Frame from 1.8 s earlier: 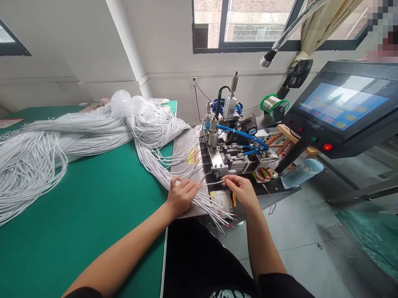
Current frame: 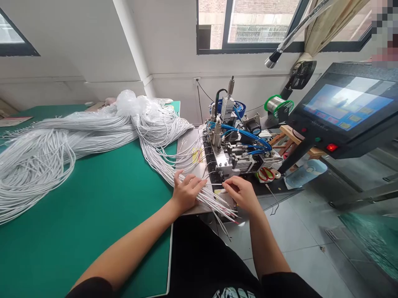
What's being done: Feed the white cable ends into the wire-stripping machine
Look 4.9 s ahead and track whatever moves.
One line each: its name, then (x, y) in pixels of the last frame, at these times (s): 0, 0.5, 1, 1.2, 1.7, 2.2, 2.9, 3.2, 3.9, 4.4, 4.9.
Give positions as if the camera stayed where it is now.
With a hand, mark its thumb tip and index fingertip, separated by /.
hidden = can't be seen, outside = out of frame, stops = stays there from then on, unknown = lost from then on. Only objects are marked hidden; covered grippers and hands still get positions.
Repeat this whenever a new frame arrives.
left hand: (202, 187)/(207, 181) (205, 191)/(207, 188) (203, 189)/(212, 183) (202, 190)/(212, 183) (200, 190)/(214, 183) (202, 191)/(213, 182) (203, 190)/(209, 186) (202, 191)/(209, 187) (199, 192)/(210, 189) (201, 191)/(210, 187) (201, 190)/(209, 186)
right hand: (225, 184)/(224, 189) (220, 182)/(219, 187) (229, 180)/(229, 184) (230, 181)/(230, 186) (229, 180)/(231, 186) (229, 180)/(230, 187) (240, 186)/(238, 192) (238, 187)/(237, 193) (236, 188)/(236, 194) (237, 188)/(236, 193) (235, 195)/(234, 198)

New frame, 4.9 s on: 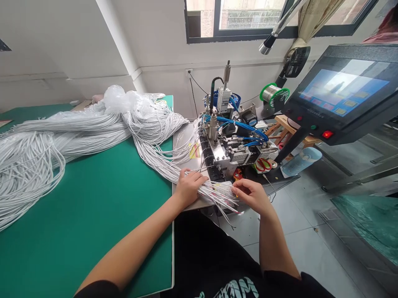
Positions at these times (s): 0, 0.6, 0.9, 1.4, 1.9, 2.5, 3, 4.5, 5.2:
white cable: (221, 186) (218, 179) (218, 177) (216, 176) (216, 176) (216, 176) (215, 176) hidden hidden
right hand: (233, 188)/(233, 191) (229, 173)/(228, 175) (230, 172)/(229, 176) (227, 174)/(229, 179) (226, 173)/(229, 179) (227, 174)/(229, 180) (237, 176)/(237, 183) (229, 175)/(230, 178) (227, 173)/(229, 179)

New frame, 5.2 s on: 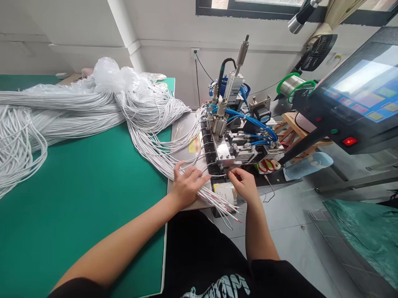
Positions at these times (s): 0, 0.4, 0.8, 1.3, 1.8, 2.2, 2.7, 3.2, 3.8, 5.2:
bundle of white cables: (146, 142) (147, 139) (147, 139) (143, 143) (139, 146) (140, 146) (143, 147) (141, 149) (139, 147) (136, 143)
white cable: hidden hidden hidden hidden hidden (226, 206) (225, 205) (231, 203) (226, 198) (219, 175)
right hand: (230, 173)/(231, 179) (229, 172)/(231, 179) (228, 172)/(231, 179) (228, 173)/(231, 179) (238, 183)/(238, 189) (243, 212)/(243, 216) (240, 215)/(239, 219) (245, 202)/(241, 200) (232, 202)/(226, 198) (231, 173)/(230, 176)

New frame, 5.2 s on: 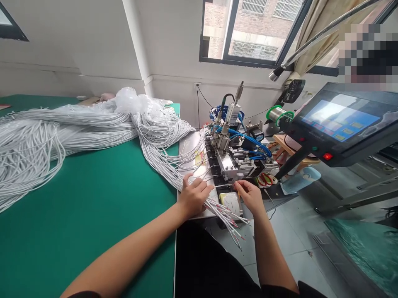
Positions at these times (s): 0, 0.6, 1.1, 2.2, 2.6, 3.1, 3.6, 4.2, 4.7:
white cable: (224, 185) (222, 185) (222, 186) (216, 176) hidden hidden hidden hidden hidden
white cable: hidden hidden hidden (225, 200) (229, 191) (227, 191) (225, 187) (223, 186) (218, 176)
right hand: (234, 183)/(233, 187) (232, 183)/(236, 190) (232, 184)/(235, 190) (236, 210)/(229, 202) (244, 189)/(241, 187) (242, 187)/(236, 186) (234, 185)/(234, 188) (232, 184)/(236, 190) (238, 187)/(238, 193)

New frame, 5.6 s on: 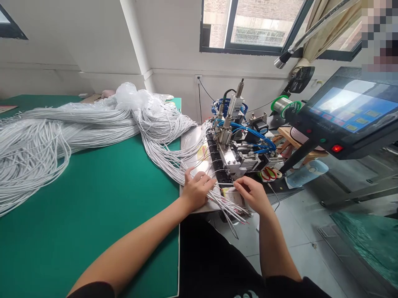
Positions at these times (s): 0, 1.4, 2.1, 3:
left hand: (209, 185)/(216, 182) (213, 187)/(213, 190) (209, 186)/(219, 182) (208, 189)/(219, 182)

